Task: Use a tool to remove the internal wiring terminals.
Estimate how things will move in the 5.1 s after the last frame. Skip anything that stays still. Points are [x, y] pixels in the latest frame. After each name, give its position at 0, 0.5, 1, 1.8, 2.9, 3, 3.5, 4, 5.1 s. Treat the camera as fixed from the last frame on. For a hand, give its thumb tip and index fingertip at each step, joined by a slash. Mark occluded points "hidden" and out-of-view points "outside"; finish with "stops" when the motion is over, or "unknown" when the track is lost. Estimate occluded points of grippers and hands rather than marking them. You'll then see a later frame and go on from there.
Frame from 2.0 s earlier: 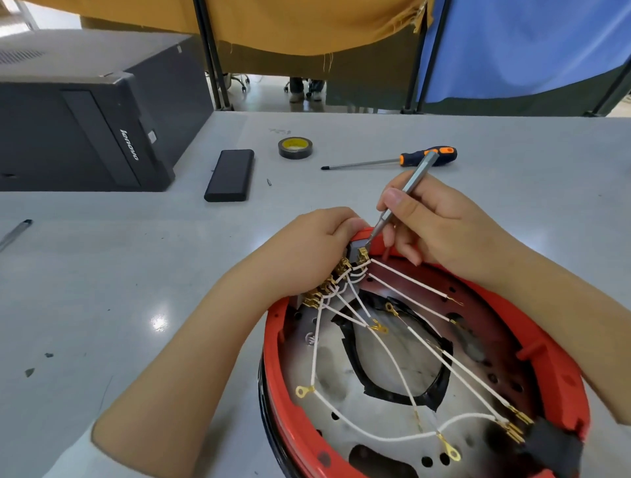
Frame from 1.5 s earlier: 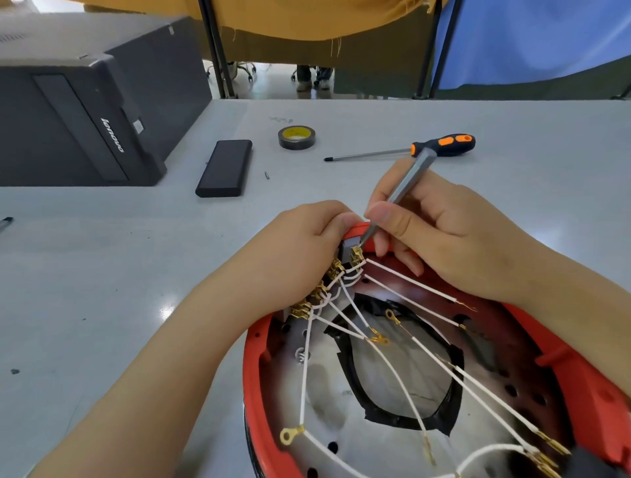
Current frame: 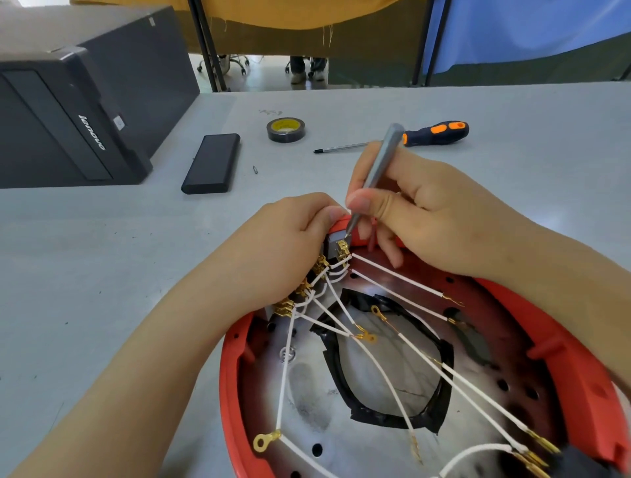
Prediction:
silver precision screwdriver: [374, 180] [370, 182] [367, 185] [364, 172] [342, 176] [344, 175] [355, 173] stops
right hand: [343, 187]/[351, 202] [343, 184]/[348, 199] [341, 189]/[340, 203] [337, 167]/[343, 187] [319, 172]/[327, 197] [322, 172]/[327, 198] [334, 163]/[339, 192] [326, 164]/[334, 193] [329, 176]/[333, 197]

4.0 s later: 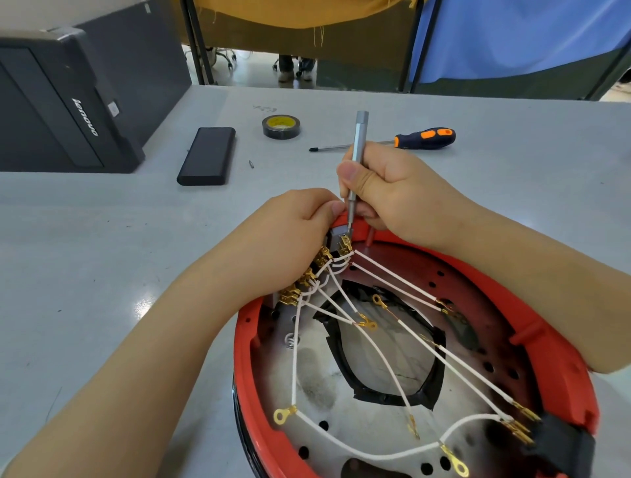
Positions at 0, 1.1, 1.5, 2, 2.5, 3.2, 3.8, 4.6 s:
silver precision screwdriver: [356, 172] [358, 170] [359, 171] [355, 171] [352, 171] [373, 157] [373, 173] [374, 173]
right hand: [332, 160]/[339, 188] [335, 171]/[339, 191] [335, 167]/[338, 188] [330, 167]/[336, 189] [327, 165]/[337, 188] [354, 147]/[349, 168] [350, 163]/[355, 165] [351, 166]/[359, 174]

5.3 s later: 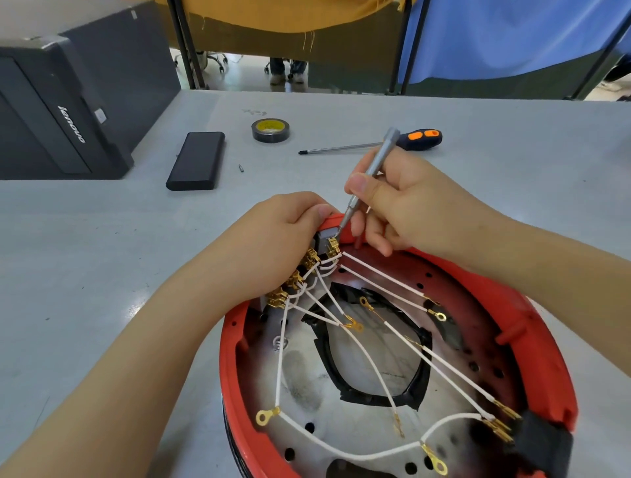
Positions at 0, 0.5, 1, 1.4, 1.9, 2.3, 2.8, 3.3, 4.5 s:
silver precision screwdriver: [367, 180] [346, 175] [337, 177] [344, 172] [335, 175] [329, 174] [335, 172] [335, 173] [375, 153]
right hand: [347, 175]/[350, 186] [326, 172]/[331, 185] [319, 167]/[326, 186] [326, 165]/[329, 182] [314, 167]/[319, 186] [307, 164]/[314, 185] [314, 161]/[319, 184] [313, 162]/[321, 185] [352, 150]/[358, 159]

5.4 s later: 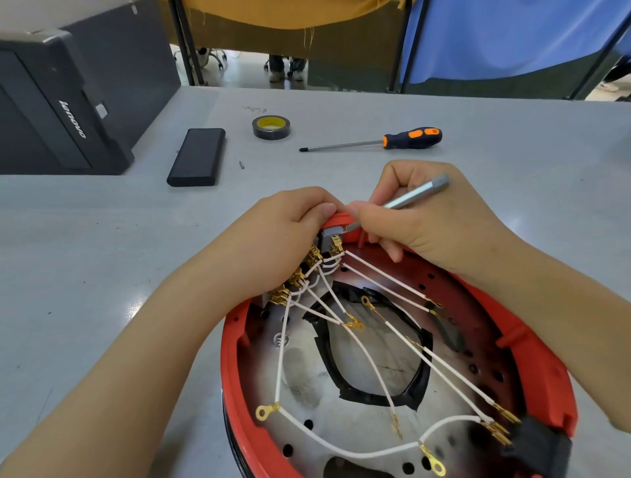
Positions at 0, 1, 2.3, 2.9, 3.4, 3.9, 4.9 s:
silver precision screwdriver: [393, 205] [370, 179] stops
right hand: [344, 204]/[373, 216] [340, 165]/[356, 192] [350, 159]/[372, 182] [339, 169]/[365, 193] stops

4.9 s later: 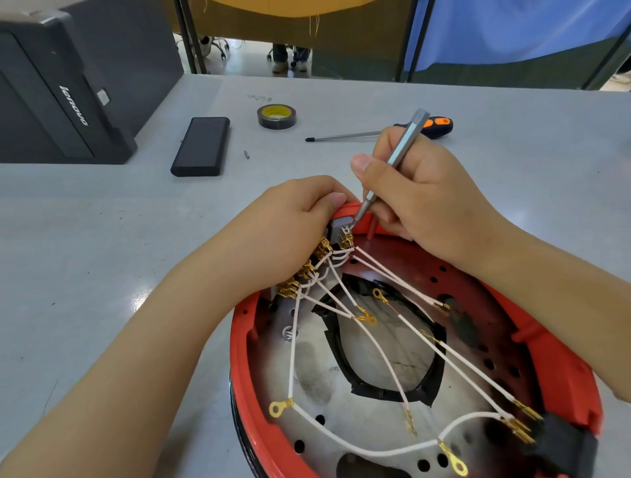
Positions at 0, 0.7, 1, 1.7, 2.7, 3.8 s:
silver precision screwdriver: [388, 168] [416, 161] [414, 166] [396, 166] [390, 166] [378, 160]
round red cooker base with white wiring: [411, 353] [389, 345] [395, 346] [403, 346] stops
left hand: [343, 186]/[366, 208] [332, 197]/[342, 203] [354, 191]/[365, 213] [360, 189]/[383, 202] stops
right hand: [354, 155]/[379, 182] [388, 141]/[405, 170] [376, 150]/[403, 176] [361, 154]/[388, 178] [358, 154]/[385, 176] [343, 147]/[374, 170]

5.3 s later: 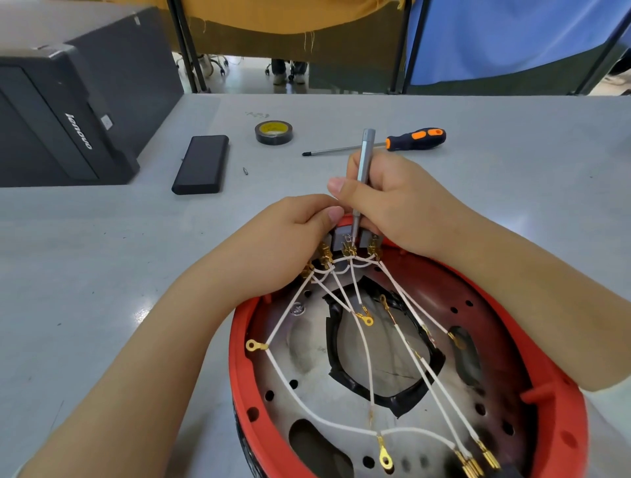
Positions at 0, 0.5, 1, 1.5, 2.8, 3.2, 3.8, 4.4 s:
silver precision screwdriver: [362, 184] [379, 180] [400, 189] [364, 191] [362, 185] [372, 183] [362, 185] [371, 186]
round red cooker base with white wiring: [402, 358] [405, 358] [406, 378] [411, 379] [419, 380] [415, 382] stops
left hand: [341, 198]/[366, 209] [329, 216]/[345, 210] [366, 256]/[367, 219] [378, 261]/[375, 239] [375, 274]/[381, 238] [373, 271]/[386, 236] [334, 253]/[378, 232] [339, 236]/[394, 225]
right hand: [325, 174]/[356, 197] [346, 165]/[371, 186] [370, 168]/[388, 198] [329, 170]/[355, 195] [327, 171]/[353, 197] [338, 166]/[360, 193] [325, 170]/[350, 196] [337, 171]/[362, 197]

